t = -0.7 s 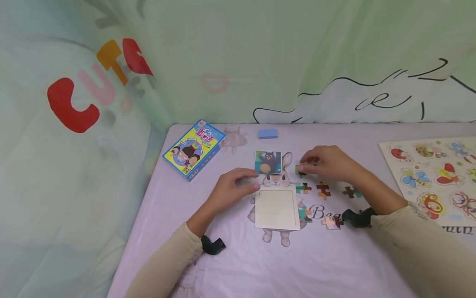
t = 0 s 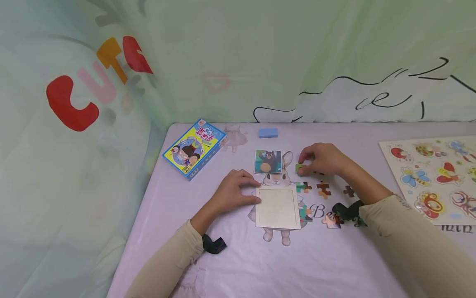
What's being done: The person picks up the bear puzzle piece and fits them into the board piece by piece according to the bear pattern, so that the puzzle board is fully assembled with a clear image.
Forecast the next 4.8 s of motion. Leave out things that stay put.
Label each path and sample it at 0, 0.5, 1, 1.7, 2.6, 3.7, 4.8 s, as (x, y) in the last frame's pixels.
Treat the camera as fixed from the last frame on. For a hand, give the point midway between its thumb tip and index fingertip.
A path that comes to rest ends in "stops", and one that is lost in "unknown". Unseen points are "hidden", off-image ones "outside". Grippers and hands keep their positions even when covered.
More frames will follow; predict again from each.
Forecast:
cream square puzzle board: (277, 207) (277, 206) (270, 200) stops
green corner puzzle piece: (300, 169) (300, 168) (300, 167) (280, 174) (262, 188) (256, 189) (257, 189)
left hand: (271, 193) (270, 192) (263, 187) stops
right hand: (309, 168) (311, 169) (310, 166) (291, 171) (275, 183) (271, 186) (274, 192)

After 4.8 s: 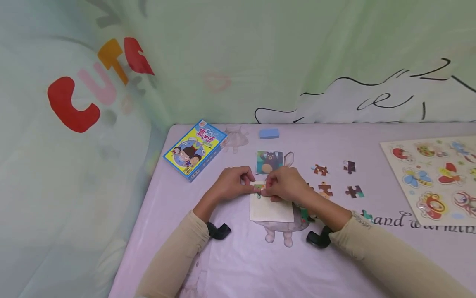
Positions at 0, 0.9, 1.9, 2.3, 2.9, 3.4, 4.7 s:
right hand: (276, 192) (277, 193) (281, 190) (297, 176) (324, 167) (330, 168) (331, 170)

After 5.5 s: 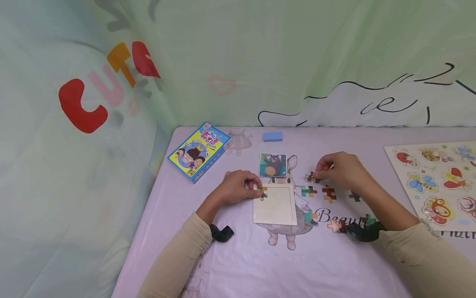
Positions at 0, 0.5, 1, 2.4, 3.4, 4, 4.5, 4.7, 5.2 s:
bear face puzzle piece: (313, 176) (300, 179) (289, 182) (270, 191) stops
right hand: (325, 174) (312, 176) (303, 179) (286, 187) (291, 188) stops

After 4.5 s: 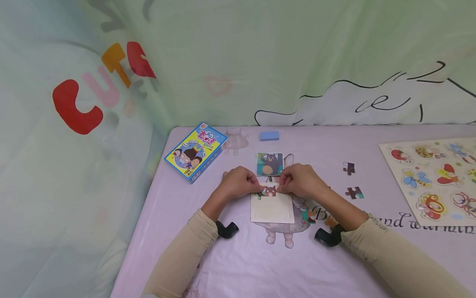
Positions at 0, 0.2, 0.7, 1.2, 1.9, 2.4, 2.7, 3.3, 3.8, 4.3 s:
right hand: (291, 188) (291, 188) (291, 189) (290, 189) (289, 191) (289, 192) (289, 192) (289, 191) (305, 180) (315, 184)

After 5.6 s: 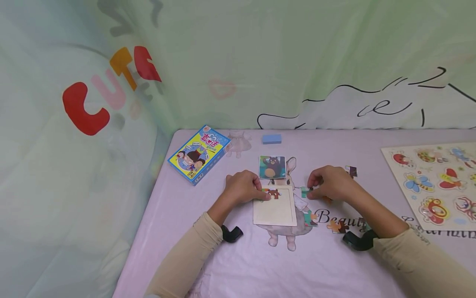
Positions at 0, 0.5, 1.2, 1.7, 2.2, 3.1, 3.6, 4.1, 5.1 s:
dark corner puzzle piece: (352, 171) (351, 171) (351, 171) (351, 172) (351, 173) (330, 181) (316, 185) (304, 190) (287, 192)
right hand: (317, 192) (326, 184) (362, 170) (364, 172) (367, 172) (342, 178) (328, 181) (316, 186) (300, 189)

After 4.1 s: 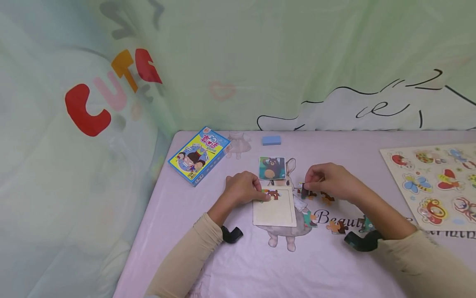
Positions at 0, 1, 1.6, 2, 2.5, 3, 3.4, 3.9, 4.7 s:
dark corner puzzle piece: (303, 190) (287, 193) (284, 195) stops
left hand: (275, 196) (275, 195) (275, 196) (275, 196) (274, 195) (274, 195) (275, 195) (284, 192) (285, 194)
right hand: (315, 186) (300, 189) (296, 191) (296, 191) (295, 191) (295, 192) (297, 194) stops

